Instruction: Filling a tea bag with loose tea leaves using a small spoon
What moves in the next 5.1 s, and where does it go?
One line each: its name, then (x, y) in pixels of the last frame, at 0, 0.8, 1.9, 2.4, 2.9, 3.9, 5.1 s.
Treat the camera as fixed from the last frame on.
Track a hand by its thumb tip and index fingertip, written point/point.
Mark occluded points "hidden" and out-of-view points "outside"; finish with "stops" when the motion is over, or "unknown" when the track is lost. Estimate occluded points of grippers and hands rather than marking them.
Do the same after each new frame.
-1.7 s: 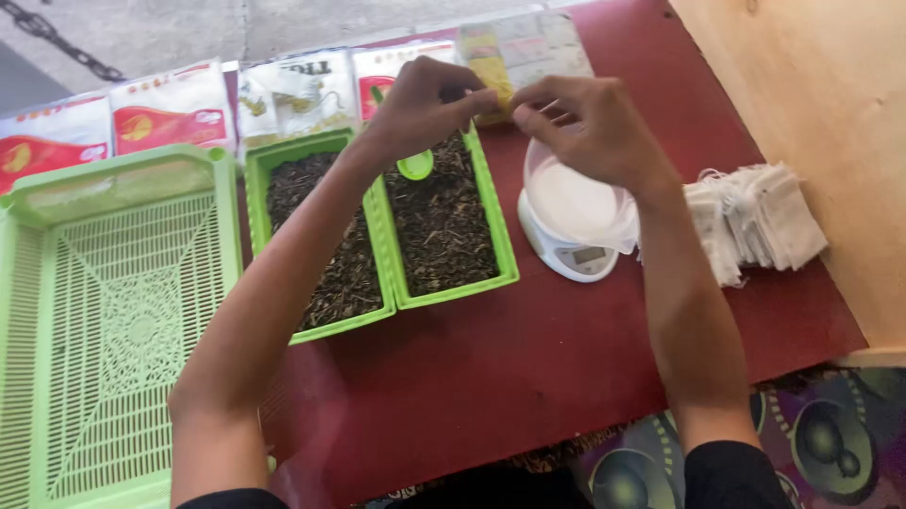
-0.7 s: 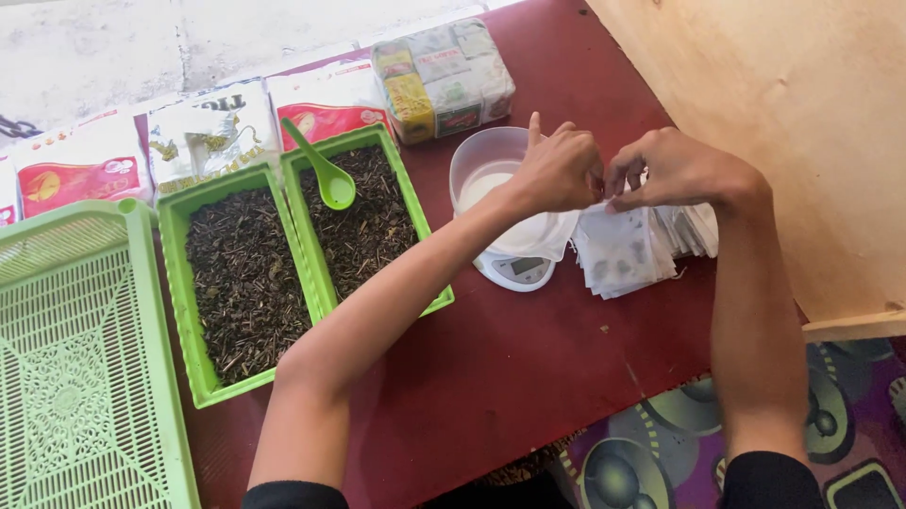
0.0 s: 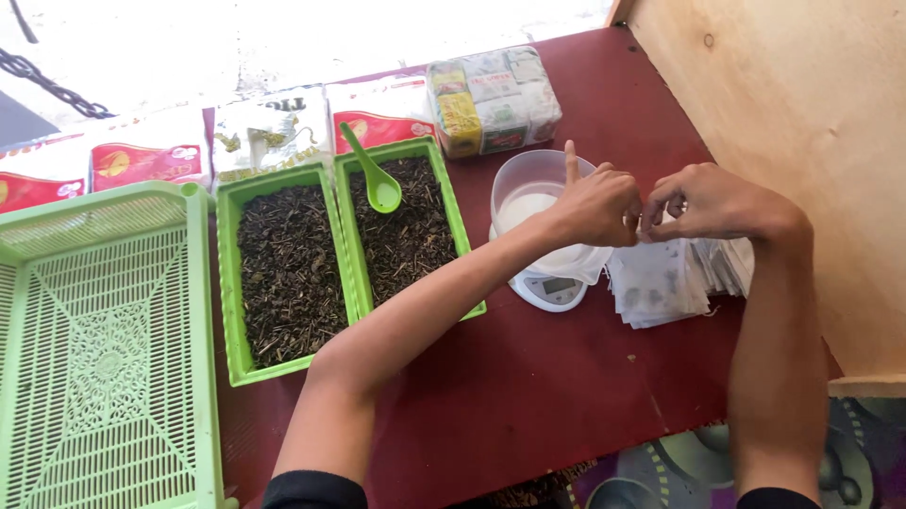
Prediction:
white drawstring tea bag: (651, 271) (662, 264) (351, 213) (307, 206) (318, 200) (337, 201) (343, 189)
left hand: (628, 235)/(625, 235) (652, 228)/(639, 227) (379, 192)/(381, 195) (358, 196)/(340, 186) (322, 179)/(354, 157) (365, 190)/(362, 175) (364, 180)/(361, 164)
right hand: (648, 239)/(645, 244) (667, 230)/(661, 229) (387, 186)/(395, 173) (374, 194)/(355, 155) (386, 197)/(389, 181) (392, 197)/(396, 181) (390, 186)/(405, 172)

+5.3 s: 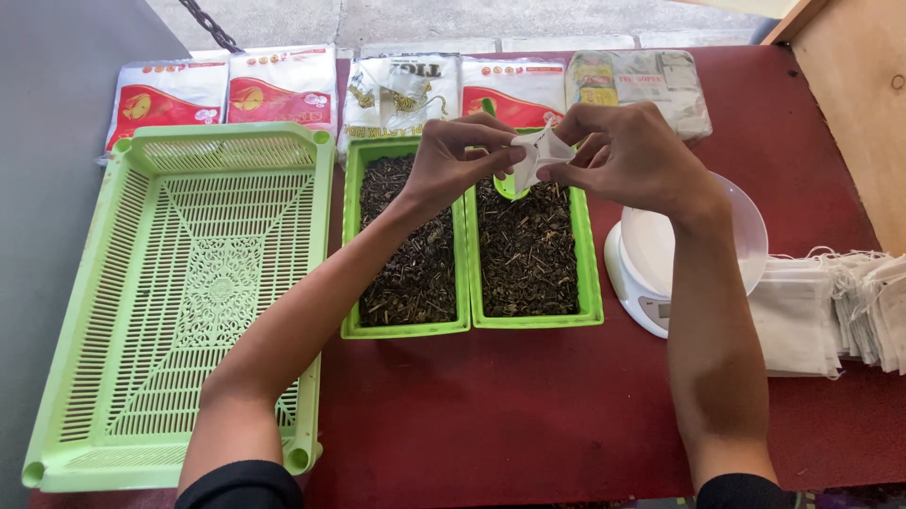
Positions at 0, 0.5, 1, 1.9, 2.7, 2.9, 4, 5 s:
white drawstring tea bag: (537, 157) (533, 166) (517, 198) (504, 237) (518, 206) (522, 203) (465, 125) (471, 143)
left hand: (521, 156)/(523, 140) (518, 157)/(518, 144) (510, 177)/(515, 166) (495, 229)/(488, 200) (516, 187)/(509, 171) (510, 183)/(513, 173) (445, 114)/(451, 111) (452, 128)/(459, 123)
right hand: (542, 176)/(560, 152) (552, 156)/(554, 143) (535, 192)/(546, 183) (524, 235)/(535, 226) (544, 198)/(546, 183) (542, 188)/(541, 184) (498, 137)/(515, 121) (466, 140)/(488, 139)

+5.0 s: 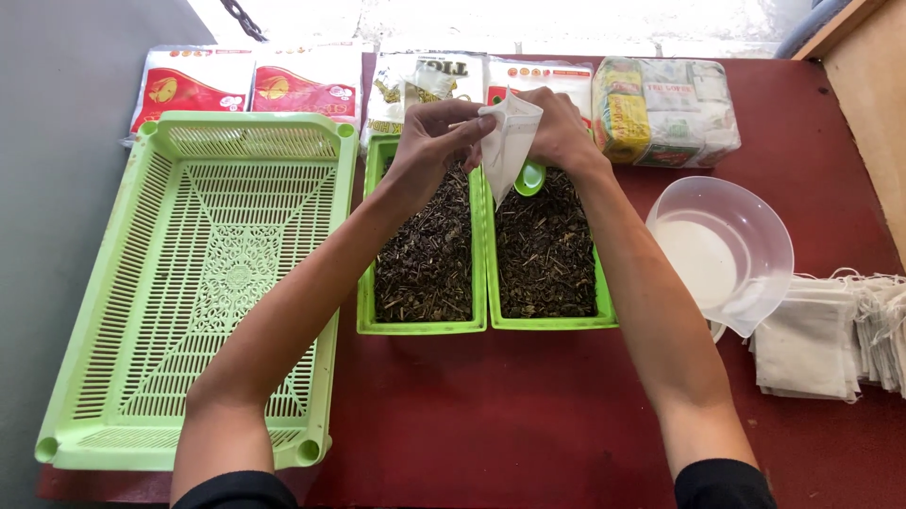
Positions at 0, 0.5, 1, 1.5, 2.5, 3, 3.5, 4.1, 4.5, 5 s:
white drawstring tea bag: (507, 143) (512, 149) (523, 160) (523, 161) (527, 164) (526, 163) (524, 164) (547, 191) (545, 205) (541, 205)
green plastic spoon: (529, 167) (556, 161) (620, 158) (606, 161) (595, 165) (596, 170) (616, 168) (682, 149) (662, 156) (631, 164)
left hand: (489, 126)/(496, 122) (496, 137)/(501, 128) (511, 154)/(509, 145) (512, 161)/(510, 152) (515, 161)/(516, 146) (515, 160)/(514, 144) (517, 157)/(512, 144) (558, 185)/(546, 178) (566, 189)/(558, 186) (569, 190)/(560, 186)
right hand: (495, 139)/(517, 139) (542, 134)/(556, 127) (613, 117)/(617, 130) (602, 125)/(621, 137) (593, 138)/(611, 161) (594, 149)/(606, 169) (612, 142)/(612, 163) (694, 101)/(680, 136) (661, 112)/(647, 143) (616, 124)/(620, 147)

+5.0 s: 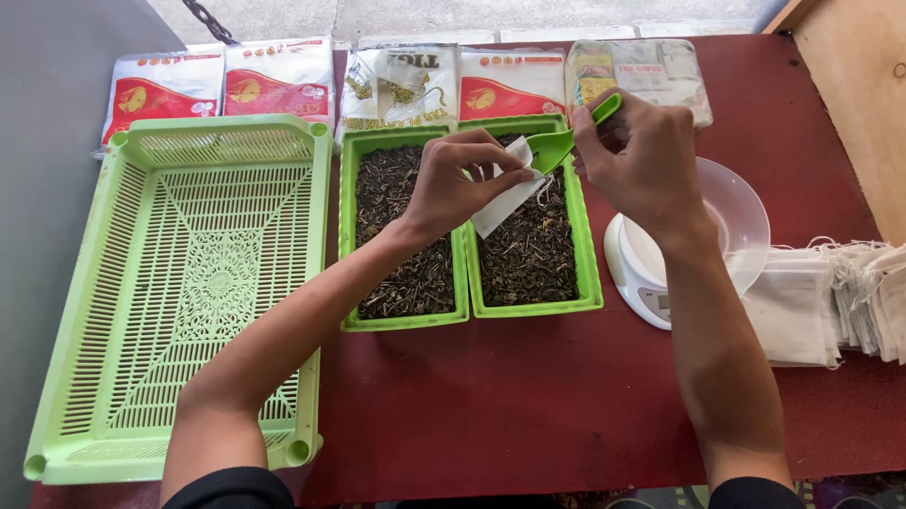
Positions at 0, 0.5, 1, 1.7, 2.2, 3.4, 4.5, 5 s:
white drawstring tea bag: (508, 192) (515, 175) (514, 175) (516, 173) (516, 173) (496, 135) stops
green plastic spoon: (566, 141) (579, 129) (582, 122) (580, 122) (578, 123) (560, 149) (549, 146) (528, 136)
left hand: (534, 175)/(525, 172) (522, 164)/(521, 161) (518, 161)/(514, 153) (519, 163)/(514, 159) (519, 163)/(514, 159) (484, 124)/(487, 118) stops
right hand: (575, 107)/(581, 129) (596, 92)/(599, 116) (601, 89)/(605, 112) (599, 95)/(607, 117) (595, 100)/(602, 116) (566, 114)/(582, 125) (565, 111)/(572, 136) (536, 121)/(531, 116)

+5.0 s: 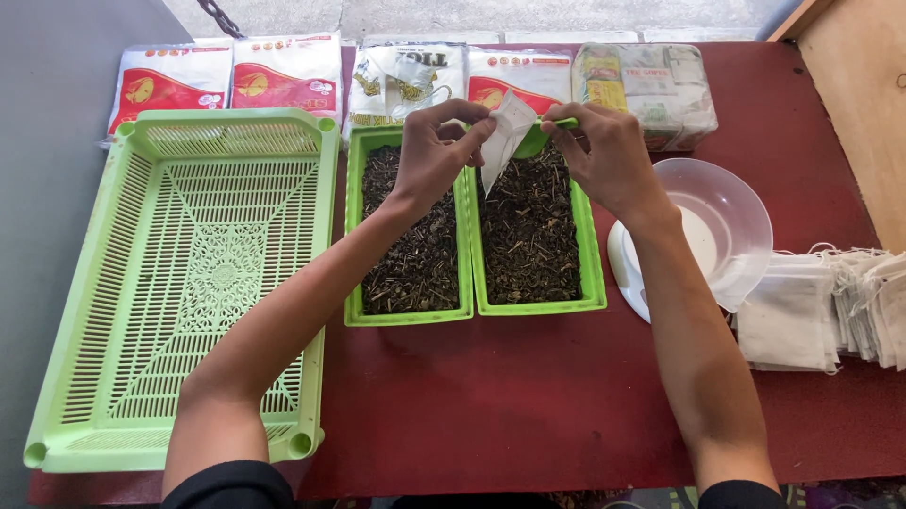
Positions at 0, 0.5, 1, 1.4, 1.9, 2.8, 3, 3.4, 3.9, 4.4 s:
white drawstring tea bag: (505, 139) (507, 139) (505, 139) (506, 139) (513, 146) (519, 161) (519, 160) (518, 159) (522, 152) (521, 147)
green plastic spoon: (538, 136) (552, 145) (550, 152) (560, 156) (610, 116) (579, 112) (574, 112) (569, 107) (574, 93) (579, 85)
left hand: (493, 120)/(496, 114) (495, 122)/(497, 114) (493, 126)/(496, 116) (493, 126)/(497, 116) (510, 140)/(504, 133) (525, 157)/(515, 149) (523, 155)/(513, 148) (521, 152)/(511, 143) (518, 147)/(509, 139) (515, 144)/(510, 135)
right hand: (546, 120)/(541, 116) (557, 123)/(560, 130) (556, 124)/(556, 145) (562, 131)/(574, 160) (645, 79)/(626, 109) (599, 85)/(601, 102) (591, 92)/(595, 105) (586, 98)/(593, 107) (587, 98)/(587, 93) (595, 89)/(597, 85)

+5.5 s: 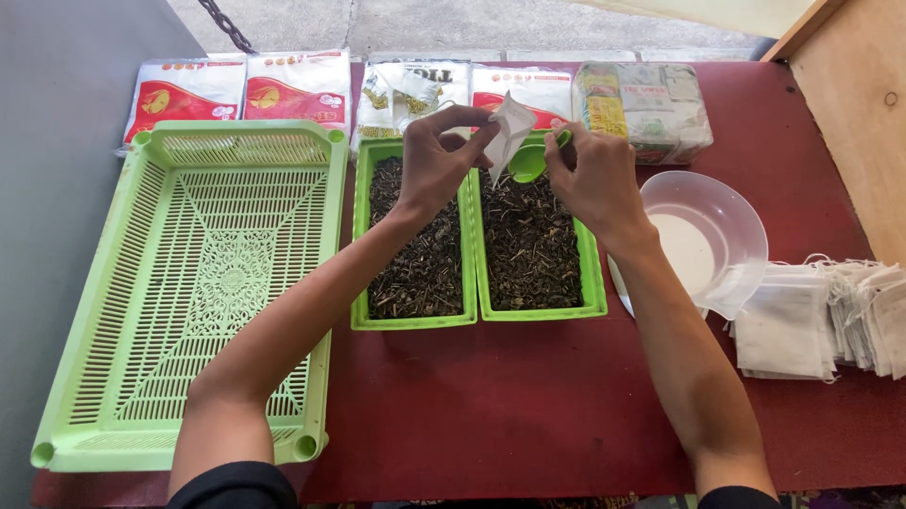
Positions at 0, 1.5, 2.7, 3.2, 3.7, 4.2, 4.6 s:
white drawstring tea bag: (507, 134) (504, 132) (522, 165) stops
green plastic spoon: (538, 156) (539, 166) (614, 115) (599, 113) (595, 113) (589, 115) (583, 119)
left hand: (502, 127)/(497, 114) (501, 125)/(492, 114) (521, 158)/(511, 149) stops
right hand: (551, 132)/(553, 148) (553, 143)/(544, 161) (651, 79)/(633, 109) (631, 82)/(619, 105) (622, 87)/(619, 101) (612, 96)/(613, 109) (600, 104)/(601, 114)

